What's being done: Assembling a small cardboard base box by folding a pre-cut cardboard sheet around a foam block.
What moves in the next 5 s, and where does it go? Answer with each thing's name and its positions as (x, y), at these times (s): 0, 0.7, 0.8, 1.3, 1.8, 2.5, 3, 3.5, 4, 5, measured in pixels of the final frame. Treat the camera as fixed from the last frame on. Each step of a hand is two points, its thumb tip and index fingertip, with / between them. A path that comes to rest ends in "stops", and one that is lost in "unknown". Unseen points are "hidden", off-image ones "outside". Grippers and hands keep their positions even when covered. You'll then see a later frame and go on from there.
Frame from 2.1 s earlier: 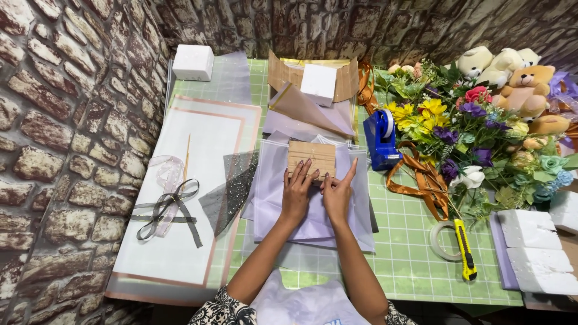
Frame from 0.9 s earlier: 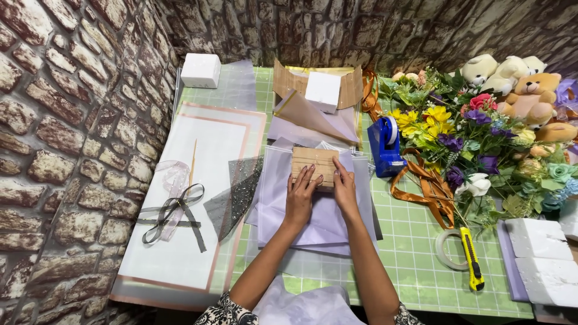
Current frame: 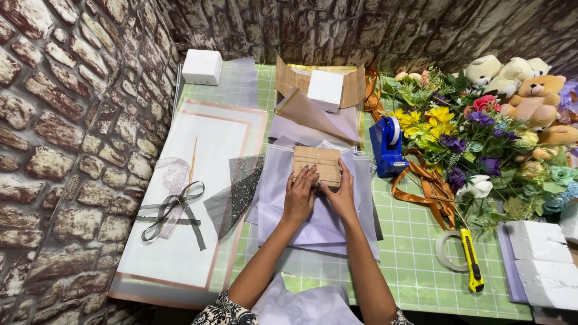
right hand: (317, 185)/(339, 157) (320, 185)/(322, 181) (320, 184)/(321, 182) (322, 174)/(325, 168) (386, 162)/(385, 158) (382, 169)/(396, 160) (404, 162)/(401, 159) (394, 172)/(392, 174) (411, 176)/(408, 175) (328, 181)/(344, 164)

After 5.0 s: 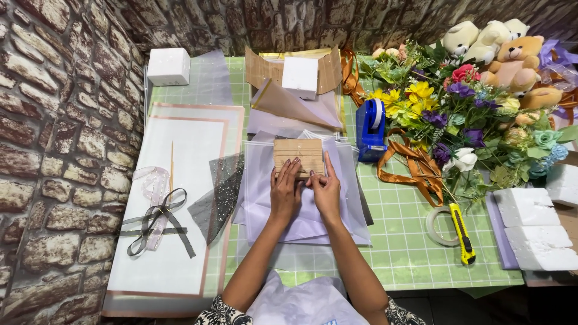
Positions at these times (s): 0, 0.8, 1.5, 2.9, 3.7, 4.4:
right hand: (311, 172)/(326, 153) (304, 173)/(314, 158) (300, 177)/(313, 161) (304, 176)/(302, 170) (302, 186)/(290, 136) (299, 148)/(300, 146)

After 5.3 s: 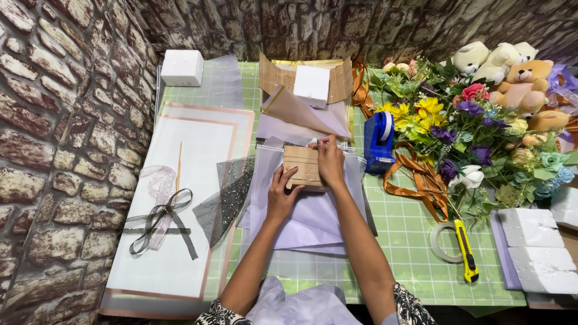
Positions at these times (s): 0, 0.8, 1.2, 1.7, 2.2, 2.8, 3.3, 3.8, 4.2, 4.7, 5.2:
right hand: (320, 141)/(320, 142) (381, 181)/(382, 181) (367, 183)/(366, 185) (370, 184)/(371, 183) (373, 184)/(375, 175) (386, 150)/(383, 154) (390, 163)/(385, 163) (389, 170)/(385, 170) (377, 170)/(371, 168) (298, 182)/(320, 160) (292, 180)/(305, 170)

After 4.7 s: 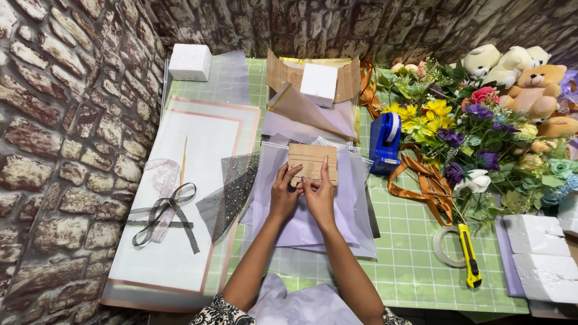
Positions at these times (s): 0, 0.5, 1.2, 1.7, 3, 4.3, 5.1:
left hand: (304, 182)/(302, 168) (300, 182)/(302, 168) (303, 185)/(302, 172) (300, 184)/(302, 172) (309, 182)/(292, 161) (287, 178)/(279, 162) (307, 190)/(291, 162)
right hand: (303, 180)/(326, 158) (298, 178)/(310, 168) (297, 178)/(304, 173) (297, 180)/(305, 175) (344, 180)/(342, 175) (336, 187)/(348, 171) (335, 184)/(344, 170)

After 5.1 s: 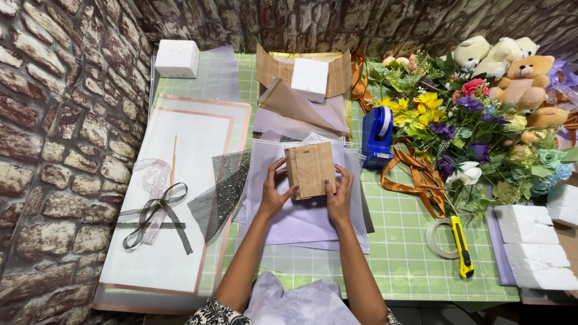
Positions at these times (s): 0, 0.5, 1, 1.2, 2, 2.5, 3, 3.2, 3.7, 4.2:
small cardboard box wrapped around a foam block: (311, 171) (311, 167) (305, 161) (304, 161) (306, 161) (307, 163) (307, 163) (305, 162) (313, 159) (304, 165)
left hand: (299, 186)/(283, 159) (307, 194)/(289, 158) (287, 177)/(283, 157) (281, 175)/(283, 156) (289, 179)/(287, 163) (286, 180)/(286, 165) (287, 179)/(288, 166) (285, 179)/(285, 165) (297, 190)/(293, 176) (298, 175)/(278, 161)
right hand: (327, 180)/(337, 165) (330, 180)/(335, 166) (328, 181)/(329, 165) (331, 179)/(326, 166) (333, 179)/(330, 172) (466, 317)/(510, 298) unknown

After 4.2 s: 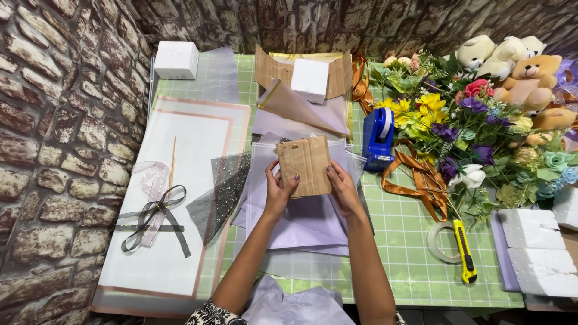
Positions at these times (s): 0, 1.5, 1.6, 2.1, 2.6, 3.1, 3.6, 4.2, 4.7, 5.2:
left hand: (298, 178)/(278, 163) (306, 188)/(282, 148) (306, 190)/(283, 148) (290, 177)/(292, 158) (296, 178)/(295, 166) (295, 181)/(285, 154) (305, 187)/(288, 157) (305, 176)/(287, 150) (303, 172)/(293, 153) (302, 178)/(282, 152)
right hand: (328, 167)/(325, 156) (308, 188)/(319, 156) (308, 188)/(320, 155) (327, 165)/(329, 151) (321, 166)/(324, 148) (315, 183)/(325, 155) (311, 182)/(323, 154) (321, 170)/(332, 149) (322, 171)/(329, 153) (314, 179)/(324, 166)

